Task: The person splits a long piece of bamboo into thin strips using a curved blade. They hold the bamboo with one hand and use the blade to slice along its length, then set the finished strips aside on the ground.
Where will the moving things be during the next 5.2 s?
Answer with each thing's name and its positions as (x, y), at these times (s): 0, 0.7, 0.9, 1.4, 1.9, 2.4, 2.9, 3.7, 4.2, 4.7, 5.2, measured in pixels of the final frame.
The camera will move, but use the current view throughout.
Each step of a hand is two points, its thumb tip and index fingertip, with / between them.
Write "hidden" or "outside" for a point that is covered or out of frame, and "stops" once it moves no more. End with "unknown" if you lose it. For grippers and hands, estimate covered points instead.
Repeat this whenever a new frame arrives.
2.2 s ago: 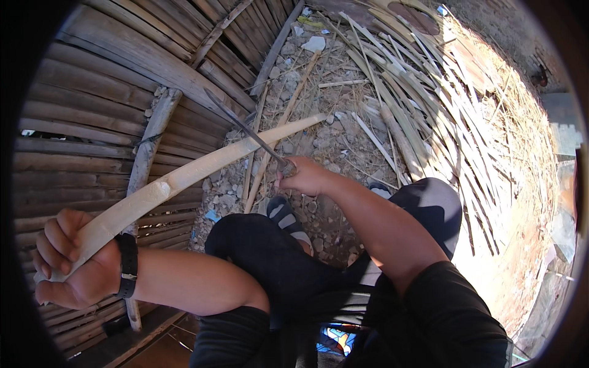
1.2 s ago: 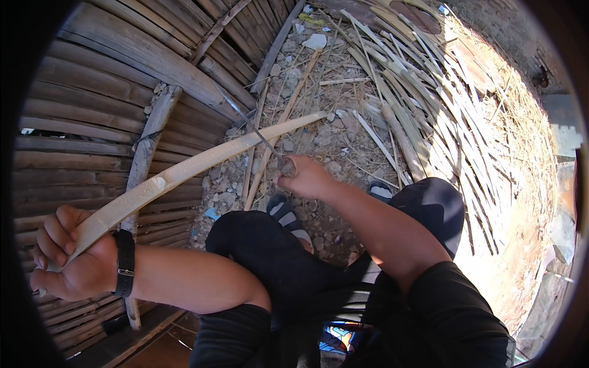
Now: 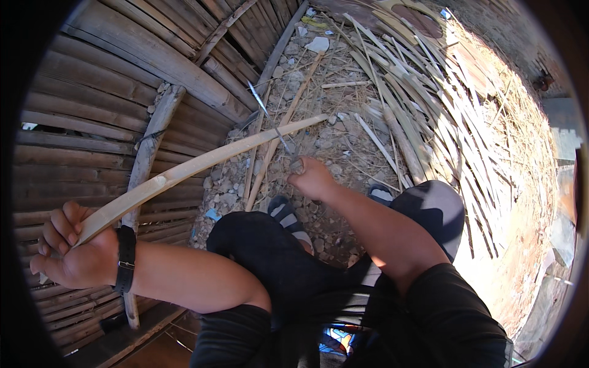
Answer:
long pale bamboo strip: (187, 168) (188, 169) (183, 172) (176, 174) (175, 176) (178, 175) (180, 173) (181, 173) (181, 172) (175, 176) (170, 178)
curved machete with wooden handle: (279, 134) (267, 144) (266, 139) (244, 151) (230, 160) (268, 142) (285, 134) (272, 140) (285, 133) (284, 135) (297, 136)
left hand: (33, 252)/(49, 248) (31, 246)/(48, 243) (37, 250)/(51, 244) (36, 259)/(53, 246) (37, 264)/(55, 250) (37, 261)/(53, 245) (39, 256)/(54, 242) (37, 258)/(57, 246) (37, 253)/(58, 244) (38, 258)/(57, 246) (40, 260)/(58, 246)
right hand: (288, 176)/(293, 167) (282, 183)/(286, 172) (286, 179)/(289, 168) (275, 185)/(277, 173) (260, 204)/(258, 189) (282, 182)/(287, 175) (285, 179)/(289, 177) (280, 181)/(282, 174) (284, 179)/(287, 175) (289, 179)/(292, 172) (297, 178)/(301, 177)

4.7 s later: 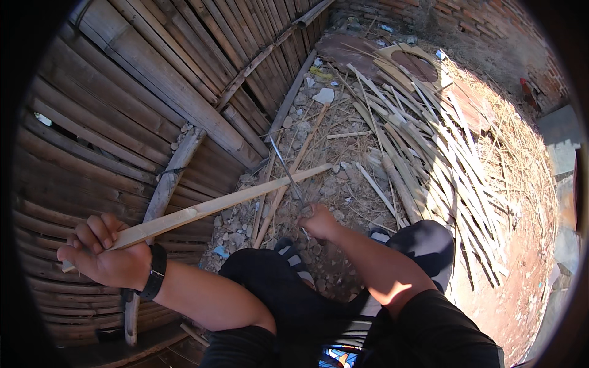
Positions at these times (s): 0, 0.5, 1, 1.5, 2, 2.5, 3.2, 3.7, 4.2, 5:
long pale bamboo strip: (202, 210) (199, 211) (200, 211) (204, 209) (202, 210) (203, 209) (206, 219) (221, 216) (350, 138) (341, 155)
curved machete with wooden handle: (293, 182) (304, 183) (301, 183) (297, 182) (276, 184) (271, 188) (303, 167) (344, 123) (417, 110) (412, 116)
left hand: (59, 251)/(82, 247) (61, 253)/(82, 247) (60, 256)/(82, 249) (61, 252)/(82, 246) (60, 255)/(83, 249) (60, 253)/(81, 248) (61, 296)/(77, 280) (68, 329)/(73, 312) unknown
right hand: (296, 222)/(299, 216) (303, 221)/(306, 221) (303, 220)/(307, 212) (299, 219)/(304, 212) (286, 221)/(288, 212) (281, 225)/(284, 214) (286, 192)/(283, 190) (319, 145)/(315, 142) (387, 132)/(389, 124) (383, 138)/(383, 132)

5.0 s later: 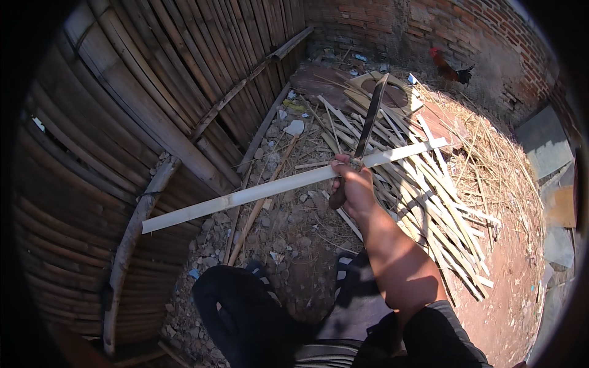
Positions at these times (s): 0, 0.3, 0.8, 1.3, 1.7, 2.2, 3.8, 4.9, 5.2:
long pale bamboo strip: (296, 181) (299, 183) (299, 185) (295, 186) (297, 186) (303, 185) (274, 191) (249, 178) (241, 173)
curved machete with wooden handle: (364, 140) (363, 141) (361, 143) (359, 141) (359, 142) (353, 141) (311, 138) (305, 135) (288, 149)
left hand: (84, 252)/(71, 227) (85, 248)/(73, 225) (83, 241)/(70, 217) (84, 240)/(70, 217) (83, 231)/(69, 208) (81, 223)/(68, 202) (254, 221)/(243, 201) (221, 213)/(210, 215) (216, 214)/(207, 217)
right hand: (335, 163)/(337, 158) (335, 166)/(337, 160) (334, 166)/(335, 159) (331, 167)/(334, 160) (333, 166)/(334, 160) (328, 167)/(330, 162) (283, 172)/(287, 165) (321, 174)/(322, 165) (317, 182)/(318, 171)

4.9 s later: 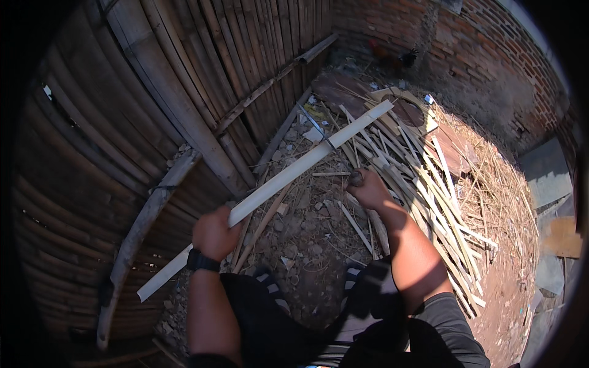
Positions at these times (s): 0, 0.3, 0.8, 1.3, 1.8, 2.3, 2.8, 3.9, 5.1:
curved machete with wooden handle: (332, 147) (314, 159) (319, 155) (330, 147) (309, 165) (287, 198) (302, 188) (349, 139) (295, 193)
right hand: (344, 188)/(345, 178) (339, 195)/(341, 184) (336, 195)/(338, 182) (344, 186)/(348, 177) (335, 198)/(338, 186) (327, 213)/(330, 199) (341, 200)/(342, 185) (356, 180)/(361, 173) (334, 208)/(334, 191)

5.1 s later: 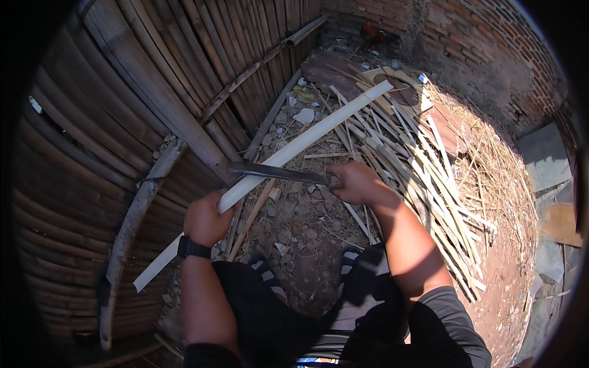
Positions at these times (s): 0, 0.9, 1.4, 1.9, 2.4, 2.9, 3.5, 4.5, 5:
curved machete with wooden handle: (291, 175) (293, 163) (285, 173) (287, 171) (300, 153) (294, 165) (326, 127) (309, 143) (293, 166)
left hand: (236, 204)/(223, 204) (236, 204)/(224, 204) (240, 207)/(227, 206) (244, 206)/(228, 201) (251, 208)/(228, 206) (251, 209)/(232, 209) (249, 208)/(236, 213) (241, 204)/(228, 205) (241, 203)/(226, 203)
right hand: (332, 190)/(332, 173) (330, 185)/(331, 169) (328, 191)/(329, 176) (333, 184)/(333, 170) (330, 183)/(333, 170) (334, 187)/(332, 172) (343, 166)/(346, 155) (336, 176)/(341, 162) (331, 188)/(332, 170)

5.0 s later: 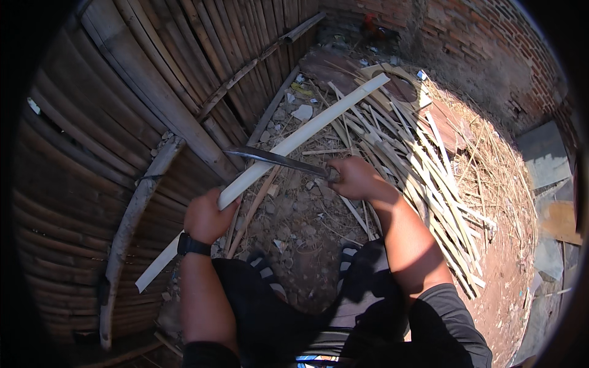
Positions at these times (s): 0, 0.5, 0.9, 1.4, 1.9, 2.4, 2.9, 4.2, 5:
long pale bamboo strip: (265, 163) (268, 165) (269, 163) (270, 164) (268, 163) (268, 166) (273, 178) (272, 175) (272, 160)
curved machete with wooden handle: (290, 163) (290, 164) (283, 168) (282, 162) (319, 125) (323, 123) (304, 146) (299, 154) (319, 124)
left hand: (238, 201)/(223, 201) (241, 202)/(226, 201) (242, 200)/(228, 200) (244, 202)/(229, 202) (244, 197)/(230, 197) (247, 199)/(231, 198) (254, 208)/(237, 206) (252, 207)/(237, 205) (245, 194)/(227, 196)
right hand: (329, 185)/(330, 167) (334, 181)/(336, 165) (326, 181)/(331, 167) (323, 181)/(327, 167) (336, 167)/(339, 158) (335, 166)/(340, 161) (327, 182)/(331, 172) (333, 180)/(336, 167) (341, 162)/(345, 151)

